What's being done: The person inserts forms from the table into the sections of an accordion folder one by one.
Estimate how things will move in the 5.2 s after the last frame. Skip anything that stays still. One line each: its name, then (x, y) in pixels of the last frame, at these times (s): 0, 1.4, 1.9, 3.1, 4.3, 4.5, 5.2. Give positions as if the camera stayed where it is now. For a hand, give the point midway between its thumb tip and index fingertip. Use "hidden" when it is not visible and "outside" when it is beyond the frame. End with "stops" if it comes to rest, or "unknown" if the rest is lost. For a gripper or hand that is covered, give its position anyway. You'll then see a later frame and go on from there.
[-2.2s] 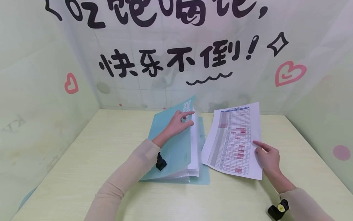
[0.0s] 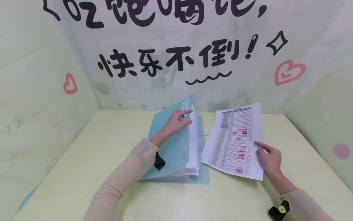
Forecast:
printed form with red cells: (235, 142) (228, 136) (223, 138) (217, 143) (212, 144) (209, 143) (202, 141)
right hand: (253, 145) (241, 143) (233, 145) (228, 146) (223, 146) (221, 145) (211, 142)

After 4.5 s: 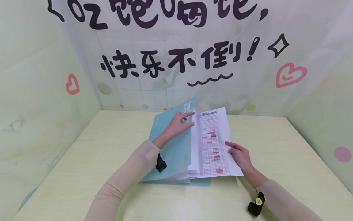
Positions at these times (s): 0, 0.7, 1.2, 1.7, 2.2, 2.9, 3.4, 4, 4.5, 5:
printed form with red cells: (210, 144) (203, 142) (208, 144) (206, 144) (205, 146) (203, 146) (202, 148) (200, 148) (200, 149) hidden
right hand: (222, 146) (212, 143) (208, 141) (204, 142) (203, 142) (202, 145) (200, 146) (197, 147) (196, 147) (203, 141)

